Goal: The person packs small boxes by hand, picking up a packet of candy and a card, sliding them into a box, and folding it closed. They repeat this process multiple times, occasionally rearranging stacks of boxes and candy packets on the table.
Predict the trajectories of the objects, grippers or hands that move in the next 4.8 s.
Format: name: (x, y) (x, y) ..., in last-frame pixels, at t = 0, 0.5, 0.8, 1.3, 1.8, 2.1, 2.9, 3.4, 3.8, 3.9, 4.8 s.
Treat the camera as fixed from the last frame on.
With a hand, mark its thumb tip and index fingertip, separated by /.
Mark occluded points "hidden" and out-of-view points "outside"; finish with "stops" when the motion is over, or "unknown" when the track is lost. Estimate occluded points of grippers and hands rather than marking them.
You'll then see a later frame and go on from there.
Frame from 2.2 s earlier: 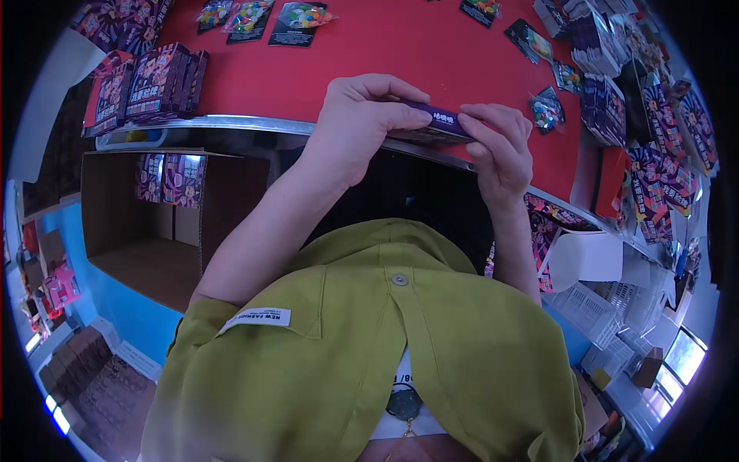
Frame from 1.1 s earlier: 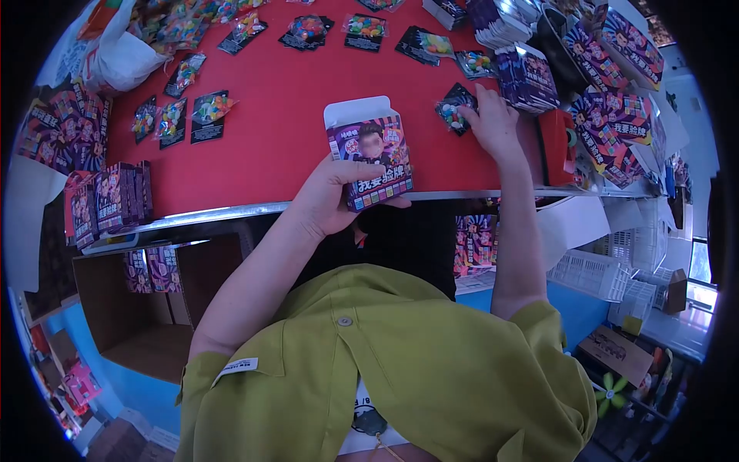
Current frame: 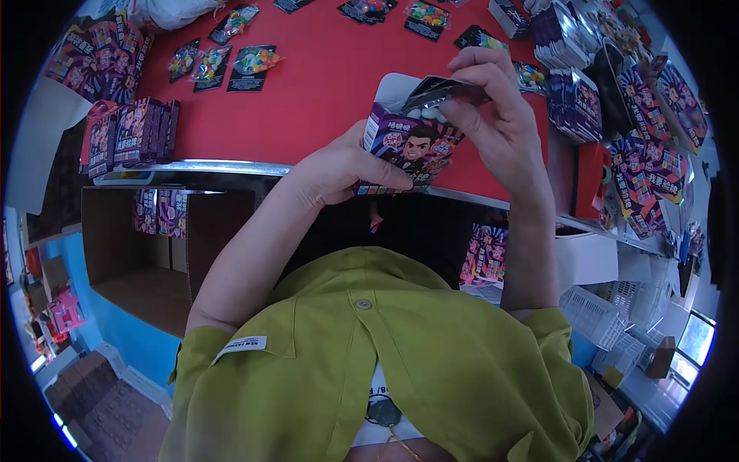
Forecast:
small purple printed box: (410, 144) (378, 135) (368, 137) (368, 145) (366, 145) (355, 151) (115, 114) (134, 107) (137, 123) (137, 123) (123, 130)
candy packet with black cards: (439, 99) (390, 124) hidden hidden hidden hidden hidden hidden hidden hidden hidden
small purple printed box: hidden hidden hidden hidden hidden hidden hidden hidden (574, 84) (575, 87) (595, 71)
left hand: (408, 186)/(424, 131) (386, 164)/(396, 107) (342, 124)/(366, 103) (357, 147)/(367, 120) (363, 146)/(369, 129) (357, 155)/(362, 134) (131, 120)/(112, 92) (143, 112)/(134, 91) (149, 106)/(143, 94) (150, 102)/(145, 96) (370, 104)/(369, 70)
right hand: (441, 114)/(448, 89) (391, 133)/(403, 118) (413, 133)/(421, 84) (396, 155)/(391, 131) (395, 151)/(394, 135) (392, 157)/(386, 140) (386, 111)/(382, 95) (449, 101)/(447, 86) (568, 90)/(584, 89) (576, 94)/(587, 95) (597, 87)/(599, 91)

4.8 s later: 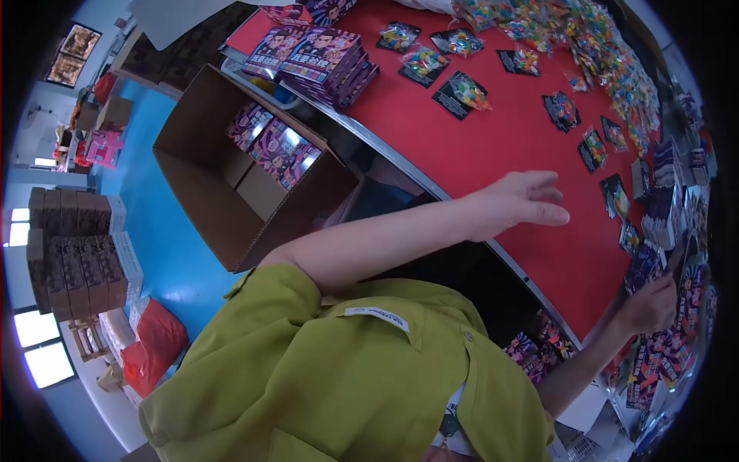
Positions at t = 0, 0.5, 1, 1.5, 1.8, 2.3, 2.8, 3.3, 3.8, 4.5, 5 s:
small purple printed box: (674, 263) (509, 244) (512, 252) (512, 257) (497, 252) (532, 244) (549, 227) (541, 232) (547, 222) stops
left hand: (561, 213)/(560, 180) (542, 244)/(546, 226) (536, 233)/(536, 214) (530, 210)/(522, 211) (521, 206)/(509, 209) (523, 203)/(534, 213) (549, 207)/(557, 209) (528, 244)/(555, 220) (542, 233)/(563, 199) (537, 218)/(551, 209) (535, 217)/(550, 208)
right hand: (669, 275)/(668, 278) (535, 232)/(539, 205) (554, 238)/(556, 226) (558, 250)/(551, 236) (532, 271)/(530, 250) (534, 263)/(553, 252) (569, 244)/(573, 225) (559, 251)/(561, 236) (557, 237)/(563, 221) (555, 235)/(563, 221) (552, 237)/(557, 224)

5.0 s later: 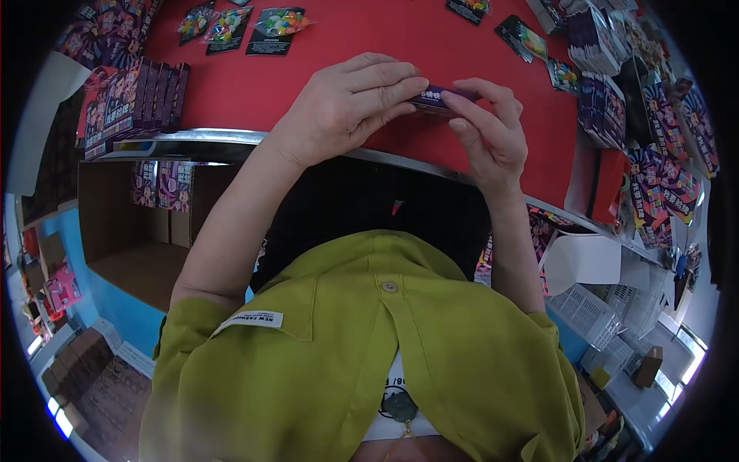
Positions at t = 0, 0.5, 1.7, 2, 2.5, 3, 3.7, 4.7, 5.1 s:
small purple printed box: (439, 100) (445, 87) (520, 159) (522, 161) (519, 166) (480, 135) (465, 114) (453, 127) (383, 118)
candy packet with black cards: (563, 76) (563, 76) (524, 140) (518, 142) (542, 102) (504, 97) (457, 105) hidden hidden
left hand: (410, 105)/(423, 85) (369, 42)/(429, 69) (502, 156)/(511, 147) (501, 158)/(507, 145) (497, 172)/(505, 156) (468, 164)/(478, 140) (419, 92)/(445, 85) (439, 122)/(445, 109) (416, 118)/(428, 77)
right hand: (450, 117)/(446, 98) (433, 161)/(444, 139) (537, 139)/(550, 118) (522, 137)/(532, 124) (561, 100)/(566, 78) (516, 97)/(517, 75) (475, 114)/(480, 82) (466, 132)/(466, 111) (449, 100)/(444, 77)

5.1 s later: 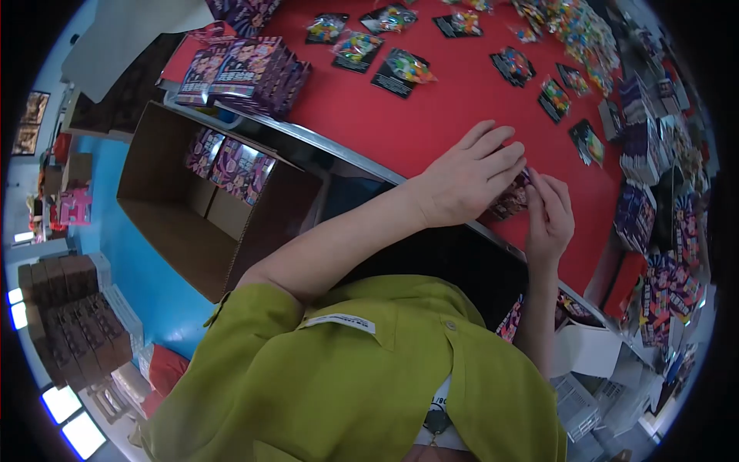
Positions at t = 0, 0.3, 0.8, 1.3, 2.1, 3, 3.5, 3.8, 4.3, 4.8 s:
small purple printed box: (510, 196) (350, 104) (341, 87) (327, 99) stops
clear plastic tub: hidden hidden (633, 318) (633, 318) (629, 320) (626, 328) (601, 357) (604, 314) (611, 278) (623, 285)
crumpled grey cloth: hidden hidden hidden (633, 313) (633, 313) (625, 327) (588, 362) (596, 324) (607, 293) (625, 301)
left hand: (504, 195)/(524, 168) (401, 127)/(407, 94) (365, 86)/(363, 67) (545, 263)/(567, 261) (558, 302)/(575, 295) (558, 294)/(575, 283) (570, 307)/(582, 293) (590, 304)/(596, 274) (599, 311)/(605, 281) (601, 300)/(603, 282)
right hand: (530, 188)/(532, 169) (459, 151)/(453, 132) (625, 298)/(626, 294) (625, 314)/(630, 307) (626, 318)/(629, 317) (622, 343)/(618, 343) (594, 376)/(602, 367) (597, 329)/(602, 318) (616, 307)/(615, 302) (619, 311)/(633, 307)

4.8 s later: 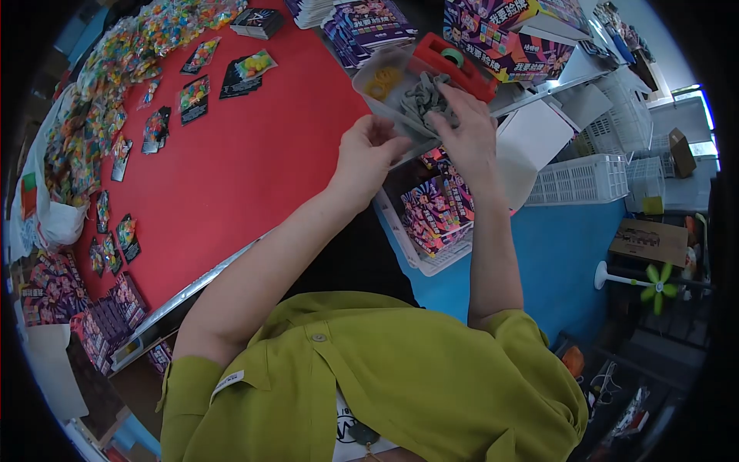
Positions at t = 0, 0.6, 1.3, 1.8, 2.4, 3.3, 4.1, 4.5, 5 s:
crumpled grey cloth: (425, 102) (426, 91) (472, 116) (415, 94) stops
small purple printed box: (372, 21) (372, 21) (372, 21) (372, 21) (363, 21) (222, 118) (216, 222) (227, 222) (232, 245)
left hand: (403, 139)/(392, 121) (435, 43)/(444, 57) (465, 93)/(455, 91) (252, 154)/(243, 165) (209, 174)/(210, 158) (205, 128)/(239, 106) (201, 219)/(208, 188) (195, 210)/(179, 201) (198, 212)/(189, 199)
right hand: (446, 111)/(456, 84) (441, 81)/(438, 72) (477, 107)/(483, 101) (260, 102)/(256, 73) (348, 17)/(367, 17) (216, 159)/(211, 149) (196, 184)/(177, 158) (215, 194)/(216, 172) (230, 205)/(226, 198)

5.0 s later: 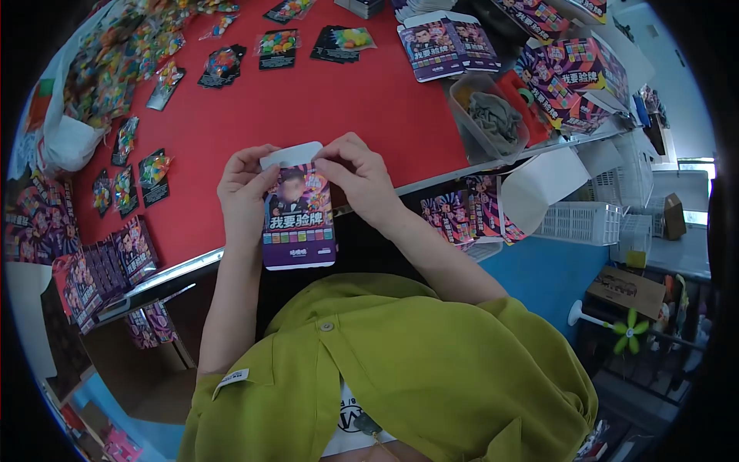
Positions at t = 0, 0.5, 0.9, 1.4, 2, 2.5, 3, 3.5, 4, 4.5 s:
small purple printed box: (298, 209) (307, 198) (306, 177) (303, 178) (300, 184) (299, 187) (284, 103) (305, 70) (299, 73) (281, 99)
left hand: (274, 164)/(267, 147) (276, 174)/(281, 155) (275, 175)/(287, 160) (290, 187)/(288, 163) (289, 182)/(289, 171) (283, 179)/(271, 155) (281, 102)/(298, 80) (314, 56)/(319, 53) (306, 61)/(315, 55) (282, 87)/(291, 77)
right hand: (322, 166)/(315, 157) (342, 209)/(332, 184) (328, 187)/(313, 156) (328, 178)/(319, 160) (325, 173)/(319, 162) (332, 189)/(321, 173) (355, 58)/(356, 39) (355, 45)/(351, 29) (333, 46)/(344, 36) (335, 33)/(345, 19)

